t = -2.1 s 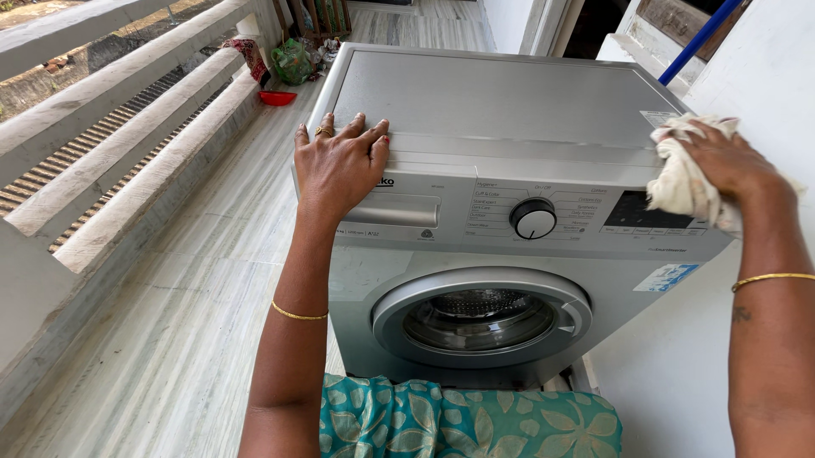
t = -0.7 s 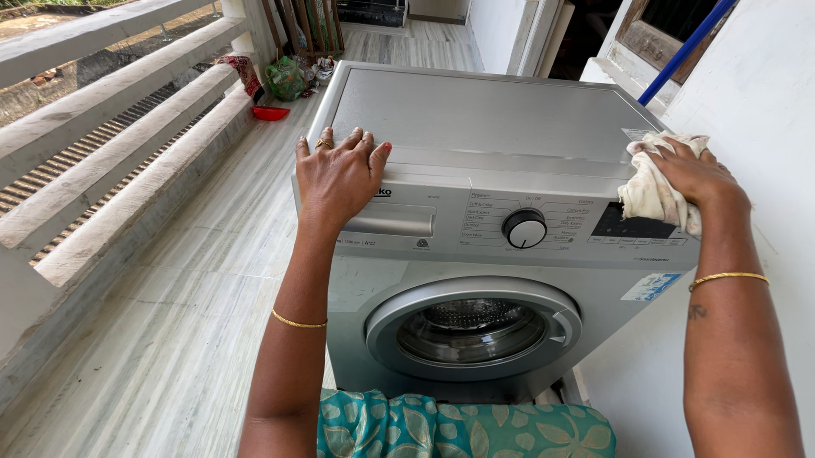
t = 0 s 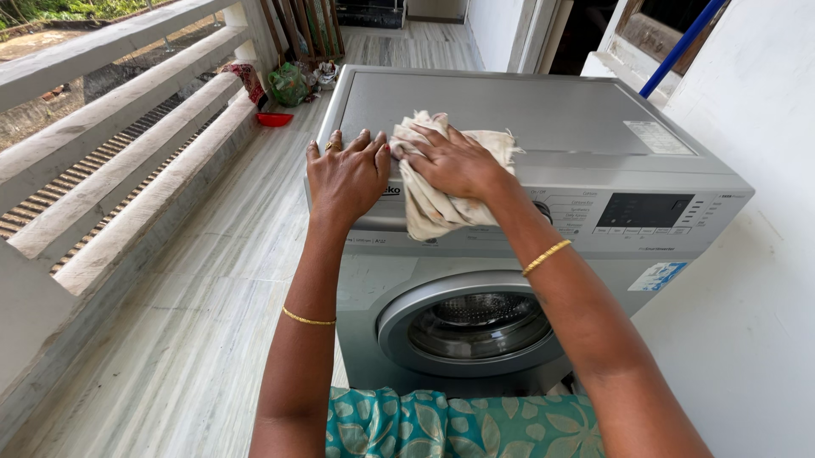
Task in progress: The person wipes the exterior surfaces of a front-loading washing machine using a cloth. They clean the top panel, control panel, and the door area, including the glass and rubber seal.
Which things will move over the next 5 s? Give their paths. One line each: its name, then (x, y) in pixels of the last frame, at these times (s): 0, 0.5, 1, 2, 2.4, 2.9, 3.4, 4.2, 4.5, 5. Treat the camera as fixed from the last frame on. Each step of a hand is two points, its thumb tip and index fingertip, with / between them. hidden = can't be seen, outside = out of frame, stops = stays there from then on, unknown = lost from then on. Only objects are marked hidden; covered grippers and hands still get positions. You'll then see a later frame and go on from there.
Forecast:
cream floral cloth: (446, 178) (672, 180) (474, 156) (597, 166) (426, 174) (510, 184) (494, 211) (502, 177) (569, 176) (701, 214)
left hand: (381, 146)/(380, 130) (380, 148)/(381, 139) (377, 148)/(378, 139) (376, 151)/(379, 141) (371, 148)/(372, 142) (411, 145)/(406, 125) (451, 173)/(433, 148) (427, 153)/(427, 146) (424, 154)/(423, 150) (422, 154)/(420, 153)
right hand: (410, 155)/(408, 137) (664, 148)/(659, 144) (439, 135)/(437, 120) (577, 162)/(560, 141) (387, 153)/(387, 134) (475, 161)/(481, 149) (440, 226)/(444, 194) (473, 154)/(479, 147) (552, 151)/(559, 170) (659, 220)/(681, 190)

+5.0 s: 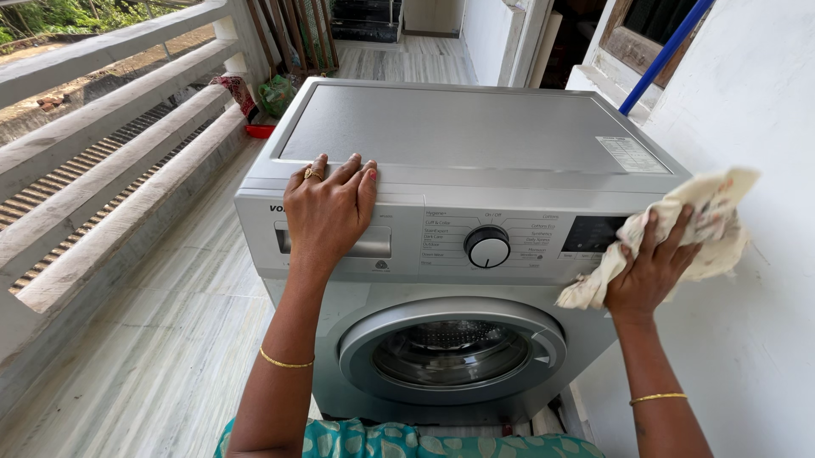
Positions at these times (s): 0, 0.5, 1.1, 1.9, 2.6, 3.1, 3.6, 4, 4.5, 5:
cream floral cloth: (669, 235) (574, 206) (563, 228) (587, 205) (641, 283) (630, 235) (515, 316) (405, 317) (479, 335) (417, 339)
left hand: (366, 173)/(370, 171) (366, 179)/(370, 178) (480, 206)/(476, 164) (475, 208)/(466, 191) (477, 203)/(468, 185) (458, 210)/(438, 177) (447, 218)/(408, 191) (439, 221)/(406, 187) stops
right hand: (626, 241)/(648, 209) (537, 224)/(542, 191) (528, 253)/(524, 221) (548, 230)/(562, 197) (583, 278)/(626, 262) (585, 254)/(595, 224) (514, 337)/(487, 326) (400, 337)/(377, 332) (471, 357)/(469, 331) (419, 326)/(412, 317)

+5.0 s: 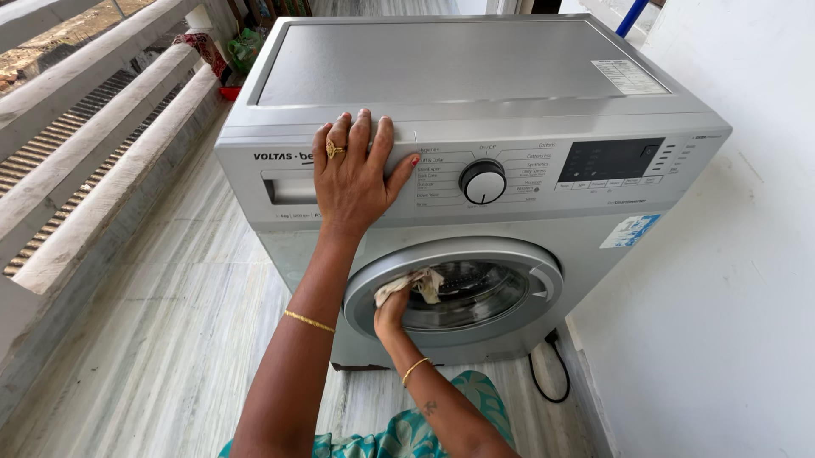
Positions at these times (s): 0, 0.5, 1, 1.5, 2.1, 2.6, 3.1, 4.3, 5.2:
cream floral cloth: (411, 286) (561, 320) (567, 303) (593, 291) (577, 310) (554, 303) (534, 399) (520, 382) (383, 286)
round washing machine door: (452, 291) (452, 291) (452, 291) (452, 291) (445, 305) (462, 322) (443, 373) (445, 373) (456, 377)
left hand: (417, 154)/(385, 118) (498, 269)/(504, 239) (504, 279)/(501, 246) (525, 301)/(514, 277) (541, 280)/(537, 293) (571, 347)/(543, 323) (526, 431)/(526, 435) outside/(217, 457) outside
right hand: (413, 273)/(406, 266) (580, 322)/(582, 302) (575, 309)/(579, 278) (613, 287)/(605, 263) (593, 304)/(580, 282) (569, 300)/(550, 279) (538, 386)/(520, 357) (504, 411)/(502, 345) (380, 306)/(364, 302)

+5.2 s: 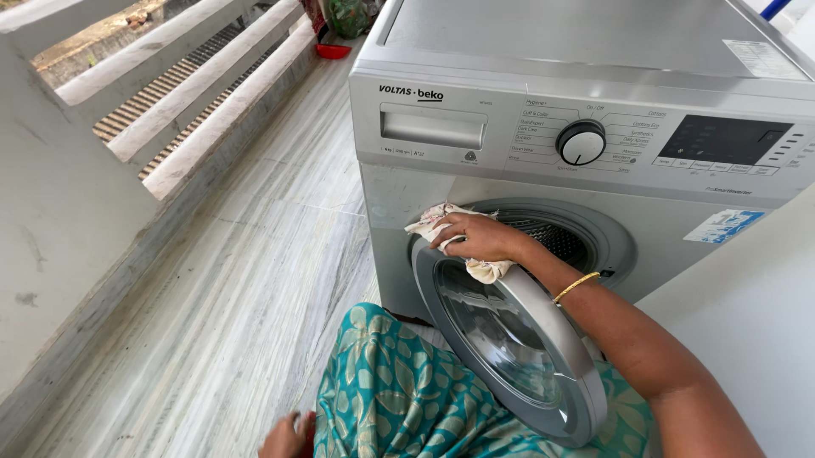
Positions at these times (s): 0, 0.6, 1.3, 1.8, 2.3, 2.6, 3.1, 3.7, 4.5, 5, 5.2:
cream floral cloth: (456, 237) (444, 257) (459, 213) (377, 272) (378, 325) (416, 253) (420, 415) (430, 351) (453, 357) (399, 330) (380, 356)
round washing machine door: (507, 337) (464, 300) (447, 309) (368, 368) (393, 394) (403, 364) (403, 371) (403, 377) (405, 387) (368, 400) (364, 418)
right hand: (450, 253)/(435, 248) (448, 285)/(438, 296) (434, 231)/(425, 214) (354, 278)/(340, 271) (364, 365)/(355, 352) (410, 236)/(392, 245) outside/(400, 411) (404, 399)/(402, 372) (455, 342)/(451, 318) (379, 397)/(363, 348) (381, 416)/(383, 376)

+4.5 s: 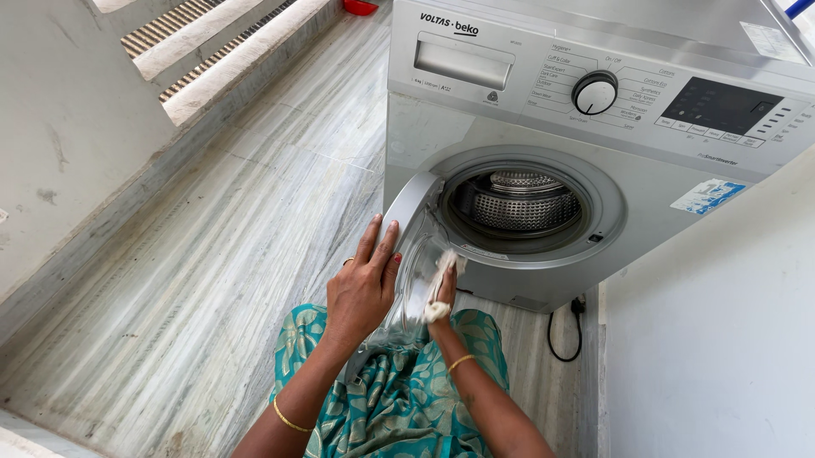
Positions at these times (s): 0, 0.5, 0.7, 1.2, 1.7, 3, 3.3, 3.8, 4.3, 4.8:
cream floral cloth: (441, 284) (401, 227) (385, 239) (434, 210) (392, 285) (431, 298) (418, 339) (402, 314) (413, 297) (429, 257)
round washing machine door: (401, 274) (371, 271) (368, 278) (391, 282) (406, 278) (423, 265) (418, 275) (418, 275) (418, 275) (421, 263)
left hand: (398, 256)/(396, 225) (388, 273)/(355, 214) (380, 292)/(348, 227) (447, 173)/(419, 152) (404, 384)/(364, 316) (416, 307)/(399, 262) (405, 314)/(393, 311) (381, 315)/(342, 246) (397, 205)/(395, 197) (403, 300)/(394, 261)
right hand: (444, 269)/(442, 251) (379, 278)/(368, 241) (380, 287)/(385, 255) (416, 168)/(409, 160) (357, 342)/(363, 297) (435, 307)/(434, 272) (425, 326)/(433, 323) (434, 187)/(424, 178) (487, 189)/(521, 160) (411, 290)/(401, 255)

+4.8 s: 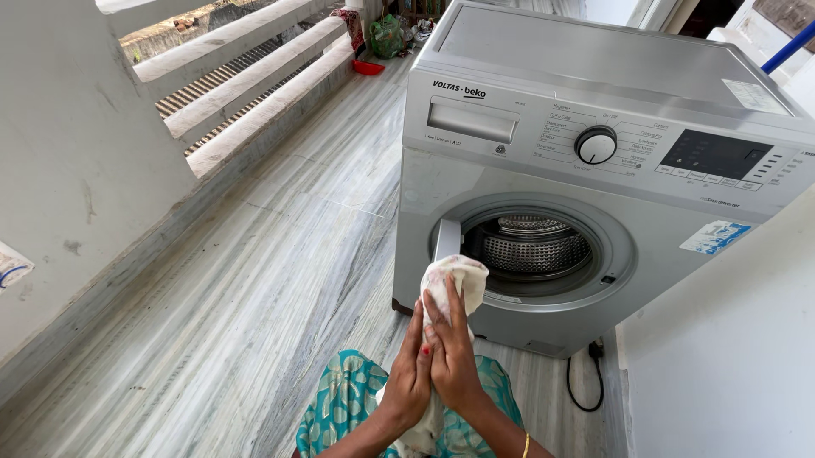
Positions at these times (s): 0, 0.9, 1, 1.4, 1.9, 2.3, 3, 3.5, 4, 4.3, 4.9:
cream floral cloth: (451, 299) (461, 288) (459, 327) (460, 286) (449, 289) (442, 353) (442, 309) (435, 345) (436, 314) (455, 379) (464, 294)
round washing machine door: (442, 305) (444, 301) (446, 301) (445, 302) (448, 308) (444, 303) (443, 318) (441, 314) (422, 339) (446, 311) (454, 350)
left hand: (426, 341)/(417, 302) (445, 338)/(437, 301) (450, 386)/(445, 349) (447, 324)/(437, 287) (452, 321)/(451, 284) (431, 406)/(431, 373) (454, 327)/(448, 289) (467, 294)/(465, 264) (466, 271)/(452, 233) (454, 411)/(446, 379) (469, 237)/(460, 231)
right hand: (433, 331)/(424, 297) (463, 325)/(454, 294) (462, 374)/(455, 343) (459, 307)/(443, 279) (466, 303)/(457, 274) (445, 394)/(438, 365) (462, 313)/(456, 283) (484, 334)/(488, 308) (473, 390)/(458, 382) (474, 359)/(455, 357) (484, 409)/(450, 389)

